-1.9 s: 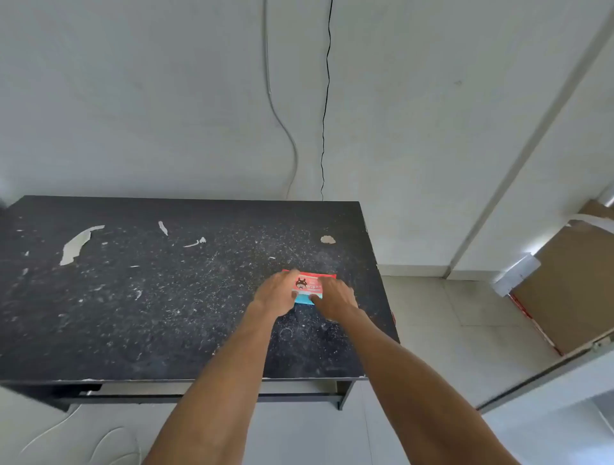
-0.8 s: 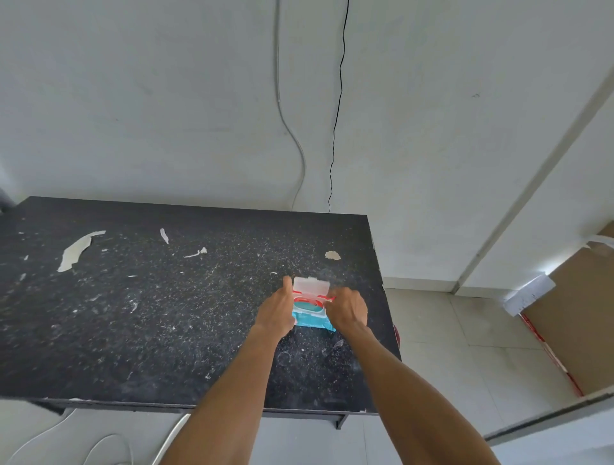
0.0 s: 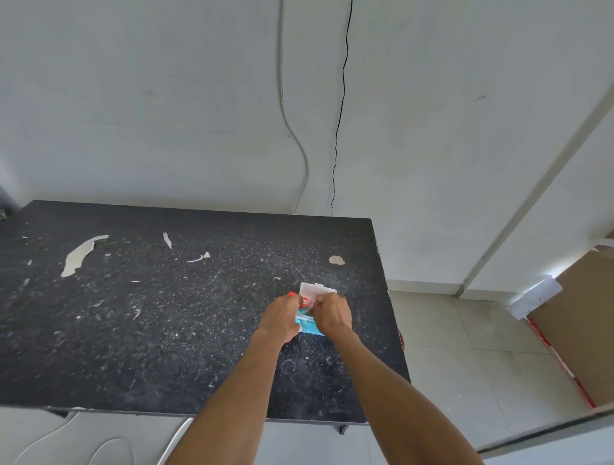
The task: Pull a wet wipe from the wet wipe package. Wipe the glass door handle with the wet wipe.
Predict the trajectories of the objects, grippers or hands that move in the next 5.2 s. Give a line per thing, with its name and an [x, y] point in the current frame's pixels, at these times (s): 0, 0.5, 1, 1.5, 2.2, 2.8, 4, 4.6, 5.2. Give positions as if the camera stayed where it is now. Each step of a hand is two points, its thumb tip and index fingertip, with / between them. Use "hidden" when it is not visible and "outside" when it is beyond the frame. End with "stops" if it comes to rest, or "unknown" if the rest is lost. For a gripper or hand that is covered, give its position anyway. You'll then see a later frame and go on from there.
red and blue wet wipe package: [309, 315] [305, 313] [320, 313] [318, 317] [312, 314] [311, 314] [317, 343] [317, 343] hidden
white wet wipe: hidden [314, 302] [359, 284] [331, 304] [329, 315] [332, 308] outside outside hidden
left hand: [297, 324]/[300, 301] [302, 314]/[301, 295] [303, 314]/[308, 294] [300, 328]/[310, 293] [299, 333]/[306, 305] [300, 331]/[306, 301] outside outside unknown
right hand: [314, 305]/[311, 305] [322, 298]/[320, 296] [378, 270]/[378, 270] [318, 297]/[322, 296] [320, 313]/[325, 303] [320, 309]/[331, 296] outside outside unknown

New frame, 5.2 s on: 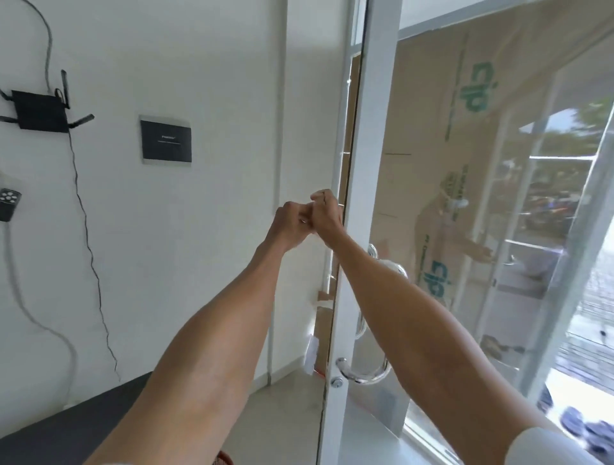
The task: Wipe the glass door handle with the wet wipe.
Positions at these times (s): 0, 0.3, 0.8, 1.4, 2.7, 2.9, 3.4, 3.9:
white wet wipe: [309, 217] [363, 226] [365, 247] [381, 255] [365, 257] [365, 258] [366, 257] [356, 255]
left hand: [305, 226]/[316, 229] [351, 224]/[352, 226] [354, 248]/[351, 247] [374, 241]/[366, 241] [346, 238]/[346, 226] [351, 234]/[343, 214] [349, 234]/[341, 227] [347, 233]/[339, 229]
right hand: [322, 205]/[312, 200] [378, 210]/[377, 212] [369, 243]/[369, 243] [375, 236]/[381, 236] [366, 268]/[369, 258] [363, 266]/[367, 257] [364, 264]/[364, 259] [365, 259]/[364, 261]

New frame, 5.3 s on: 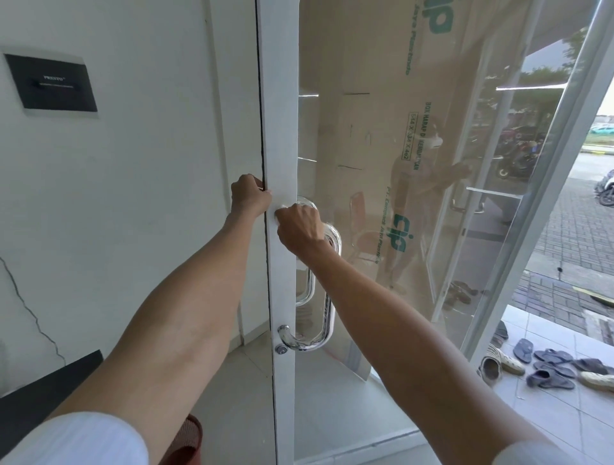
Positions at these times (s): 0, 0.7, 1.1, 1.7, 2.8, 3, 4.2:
white wet wipe: [279, 216] [283, 214] [301, 224] [303, 224] [331, 233] [330, 232] [336, 251]
left hand: [268, 190]/[262, 189] [278, 186]/[262, 186] [276, 187]/[259, 180] [275, 184]/[264, 179] [273, 186]/[265, 182] [274, 187]/[266, 188] [282, 202]/[261, 191]
right hand: [293, 219]/[288, 222] [296, 226]/[291, 230] [309, 239]/[304, 225] [307, 234]/[303, 218] [321, 230]/[327, 218] [320, 234]/[328, 218] [326, 248]/[333, 252]

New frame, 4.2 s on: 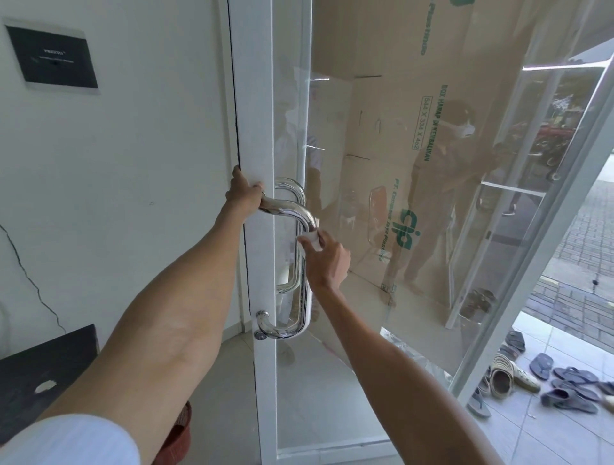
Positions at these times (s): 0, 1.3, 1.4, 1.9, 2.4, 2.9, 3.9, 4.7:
white wet wipe: [311, 240] [306, 285] [304, 292] [303, 314] [297, 326] [283, 331] [304, 291] [306, 222]
right hand: [299, 236]/[308, 240] [297, 284]/[305, 291] [296, 292]/[303, 296] [293, 313]/[300, 316] [292, 323]/[295, 330] [283, 320]/[285, 336] [292, 287]/[300, 287] [293, 223]/[307, 209]

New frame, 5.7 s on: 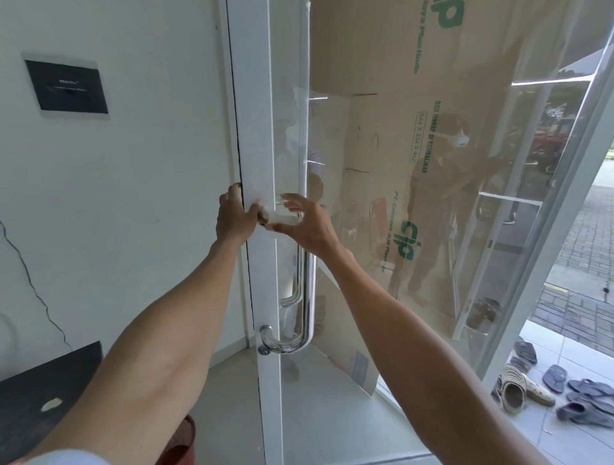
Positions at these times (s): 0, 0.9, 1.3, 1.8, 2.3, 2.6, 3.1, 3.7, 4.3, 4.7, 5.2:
white wet wipe: [283, 219] [275, 222] [253, 209] [262, 212] [257, 212] [286, 222] [309, 250] [321, 250] [306, 243] [300, 267] [309, 281]
left hand: [258, 201]/[239, 186] [241, 204]/[238, 185] [244, 189]/[240, 181] [253, 176]/[248, 180] stops
right hand: [266, 229]/[282, 197] [275, 226]/[277, 217] [260, 218]/[264, 212] [270, 223]/[271, 211] [268, 218]/[261, 216] [297, 231]/[294, 226] [298, 260]/[305, 255] [316, 239]/[311, 240] [283, 271]/[316, 233] [303, 310]/[305, 269] [300, 321]/[304, 297]

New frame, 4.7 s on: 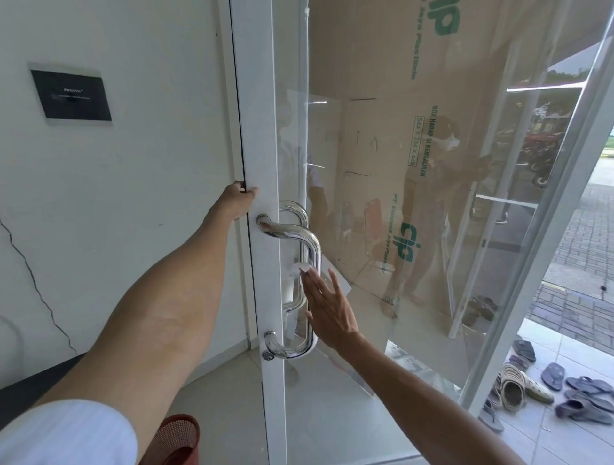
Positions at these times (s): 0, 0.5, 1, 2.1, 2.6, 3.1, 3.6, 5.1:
white wet wipe: [303, 271] [312, 285] [318, 248] [292, 347] [289, 352] [286, 353] [286, 350] [283, 343]
left hand: [257, 187]/[252, 192] [257, 187]/[252, 191] [256, 186]/[252, 189] [256, 188]/[251, 192] [256, 188]/[251, 194] [256, 189]/[252, 192] [258, 191]/[250, 191] [243, 211]/[241, 179]
right hand: [307, 314]/[309, 274] [304, 324]/[307, 301] [300, 281]/[303, 253] [298, 374]/[299, 352] [299, 377]/[297, 351] [299, 373]/[299, 351] [298, 377]/[297, 354] [283, 378]/[288, 334]

